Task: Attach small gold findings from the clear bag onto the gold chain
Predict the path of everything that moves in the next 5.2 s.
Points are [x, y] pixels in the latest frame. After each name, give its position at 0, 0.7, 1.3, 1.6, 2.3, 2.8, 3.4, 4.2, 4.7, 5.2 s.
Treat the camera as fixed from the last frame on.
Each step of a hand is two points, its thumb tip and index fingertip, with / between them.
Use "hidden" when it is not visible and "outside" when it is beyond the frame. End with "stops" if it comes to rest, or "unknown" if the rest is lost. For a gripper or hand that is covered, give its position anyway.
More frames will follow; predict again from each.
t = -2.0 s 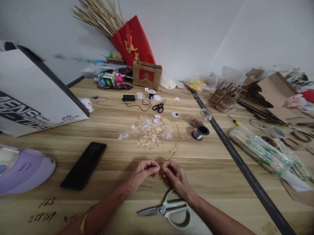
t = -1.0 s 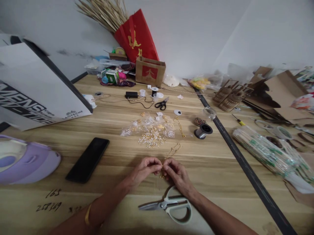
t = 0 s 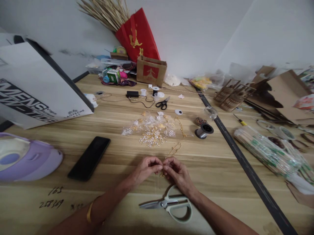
left hand: [164, 168]/[162, 169] [165, 167]/[163, 170] [164, 167]/[162, 169] [163, 164]/[161, 167] [157, 166]/[160, 169] [157, 168]/[156, 172] [156, 164]/[158, 167] [158, 165]/[161, 167] [159, 164]/[159, 167] [163, 165]/[157, 167]

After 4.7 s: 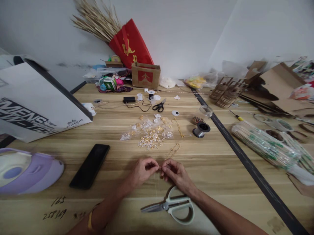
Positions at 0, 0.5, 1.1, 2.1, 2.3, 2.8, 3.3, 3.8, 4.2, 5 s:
left hand: [158, 167]/[158, 170] [161, 167]/[156, 170] [162, 164]/[158, 166] [162, 163]/[160, 165] [163, 163]/[160, 166] [162, 167]/[160, 166] [164, 168]/[160, 165] [163, 168]/[159, 164] [163, 167]/[159, 162] [161, 167]/[161, 166]

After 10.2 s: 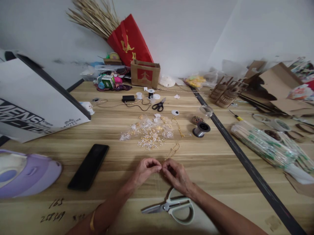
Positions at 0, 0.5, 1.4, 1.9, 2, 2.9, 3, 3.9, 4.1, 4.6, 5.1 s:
left hand: [162, 168]/[161, 169] [160, 168]/[157, 170] [154, 175]/[150, 174] [153, 174]/[151, 174] [153, 174]/[151, 174] [162, 187]/[162, 192] [161, 187]/[161, 192] [156, 183]/[156, 189] [155, 183]/[155, 188] [154, 182]/[154, 186] [152, 180]/[153, 184]
right hand: [163, 169]/[164, 173] [169, 162]/[168, 168] [167, 168]/[167, 171] [170, 172]/[170, 177] [171, 173]/[170, 177] [175, 170]/[176, 173] [174, 171]/[174, 174] [171, 176]/[169, 178] [170, 175]/[170, 178] [178, 172]/[178, 174] [163, 179]/[164, 180]

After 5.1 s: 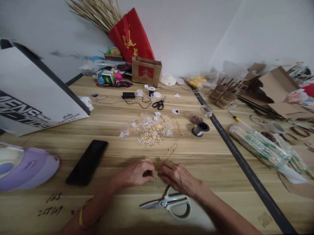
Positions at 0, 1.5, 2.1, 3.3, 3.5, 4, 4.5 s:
left hand: [151, 177]/[152, 181] [149, 174]/[151, 179] [153, 177]/[156, 181] [149, 171]/[151, 173] [146, 170]/[150, 173] [144, 171]/[147, 173] [151, 165]/[150, 167]
right hand: [162, 175]/[163, 177] [167, 175]/[164, 178] [167, 176]/[168, 180] [157, 175]/[156, 178] [156, 177]/[156, 178] [151, 175]/[150, 174] [154, 170]/[152, 172]

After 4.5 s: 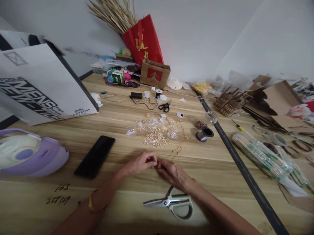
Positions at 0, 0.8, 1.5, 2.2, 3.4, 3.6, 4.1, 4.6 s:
left hand: [157, 164]/[156, 166] [162, 161]/[158, 162] [159, 160]/[154, 162] [159, 161]/[155, 163] [160, 164]/[155, 165] [161, 164]/[157, 166] [166, 166]/[162, 167] [166, 170]/[162, 171]
right hand: [160, 170]/[158, 171] [160, 163]/[160, 163] [169, 161]/[167, 162] [174, 173]/[170, 175] [178, 169]/[180, 172] [180, 167]/[182, 173] [181, 163]/[181, 166] [180, 159]/[180, 162]

